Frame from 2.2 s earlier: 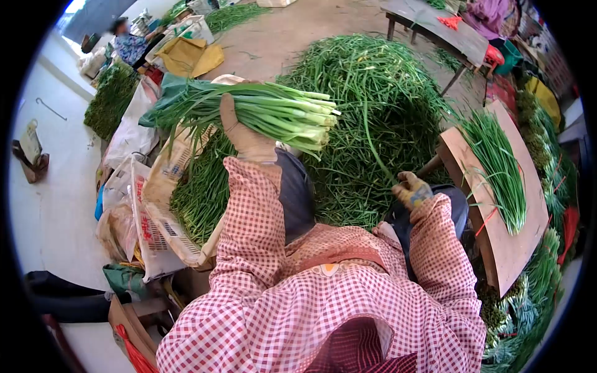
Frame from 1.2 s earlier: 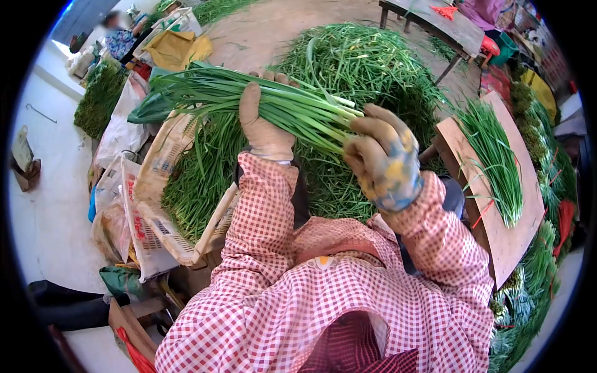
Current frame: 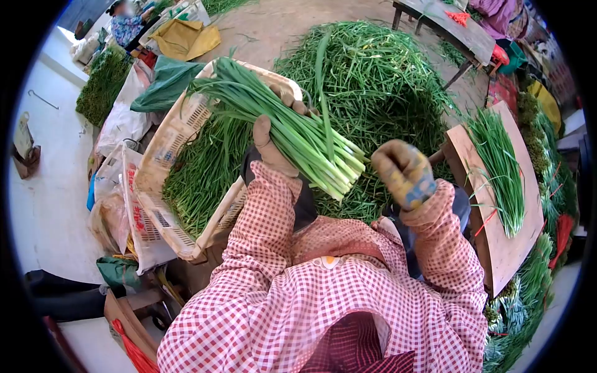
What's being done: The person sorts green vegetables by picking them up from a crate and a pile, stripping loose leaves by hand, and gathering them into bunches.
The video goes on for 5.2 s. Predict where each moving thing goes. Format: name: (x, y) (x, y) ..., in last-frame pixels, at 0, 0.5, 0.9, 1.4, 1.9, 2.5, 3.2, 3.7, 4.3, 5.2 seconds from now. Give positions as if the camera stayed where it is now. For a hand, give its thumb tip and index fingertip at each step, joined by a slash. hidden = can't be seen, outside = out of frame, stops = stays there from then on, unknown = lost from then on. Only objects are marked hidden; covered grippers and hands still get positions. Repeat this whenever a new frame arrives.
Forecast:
bunch of green garlic chives: (280, 126) (282, 123) (268, 125) (287, 123) (268, 122) (297, 121) (334, 107) (370, 105) (387, 121) (364, 129)
single long green leaf: (323, 93) (427, 94) (365, 107) hidden hidden hidden hidden hidden hidden hidden
left hand: (263, 116)/(280, 87) (279, 112)/(285, 92) (253, 110)/(260, 89) (279, 111)/(288, 89) (257, 110)/(264, 88) (291, 124)/(301, 89) (356, 135)/(361, 108) (379, 131)/(381, 116) (397, 161)/(381, 142) (376, 205)/(372, 177)
right hand: (373, 163)/(375, 159) (374, 125)/(367, 119) (397, 173)/(398, 158) (368, 194)/(372, 168) (386, 223)/(386, 210) (405, 158)/(372, 135) (362, 207)/(378, 143) (371, 172)/(383, 146) (407, 178)/(384, 171) (370, 173)/(353, 163)

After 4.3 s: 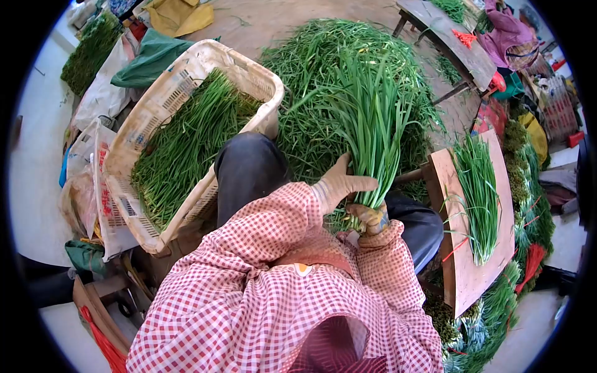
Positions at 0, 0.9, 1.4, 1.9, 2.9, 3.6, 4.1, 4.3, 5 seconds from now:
bunch of green garlic chives: (371, 135) (345, 141) (349, 143) (342, 128) (274, 125) (275, 138) (274, 138) (276, 136) (281, 133)
left hand: (375, 184)/(361, 157) (346, 224)/(346, 193) (349, 223)/(357, 203) (331, 196)/(330, 173) (213, 183)/(203, 150) (219, 188)/(208, 160) (220, 191)/(212, 162) (220, 190)/(212, 161) (224, 186)/(214, 158)
right hand: (381, 194)/(359, 185) (344, 186)/(328, 173) (344, 183)/(329, 168) (380, 191)/(380, 185) (378, 208)/(381, 200) (415, 158)/(407, 145) (387, 90)/(386, 89) (409, 156)/(419, 125) (356, 213)/(378, 163)

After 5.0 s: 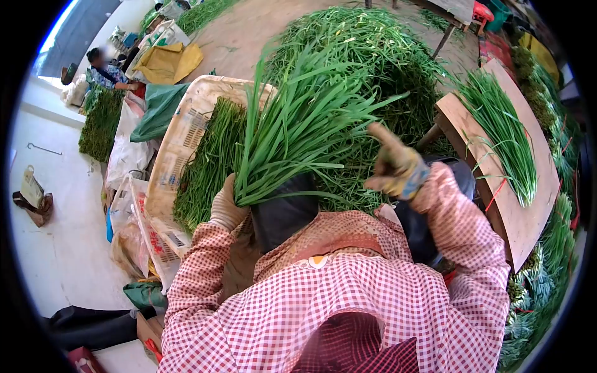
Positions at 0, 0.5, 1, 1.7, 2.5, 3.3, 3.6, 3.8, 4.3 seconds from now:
bunch of green garlic chives: (287, 132) (289, 136) (288, 137) (299, 153) (318, 152) (330, 36) (344, 116) (342, 117) (357, 108)
left hand: (250, 195)/(235, 173) (248, 199)/(231, 175) (252, 195)/(240, 173) (235, 150)/(256, 128) (263, 124)/(291, 110) (353, 72)/(351, 71) (363, 126)/(369, 124) (377, 143)/(380, 137) (388, 141)/(406, 133)
right hand: (367, 181)/(369, 125) (395, 130)/(395, 121) (348, 112)/(351, 116) (334, 145)/(337, 111) (346, 152)/(343, 139) (411, 147)/(411, 142) (400, 143)/(401, 145) (366, 138)/(378, 133) (400, 168)/(404, 136)

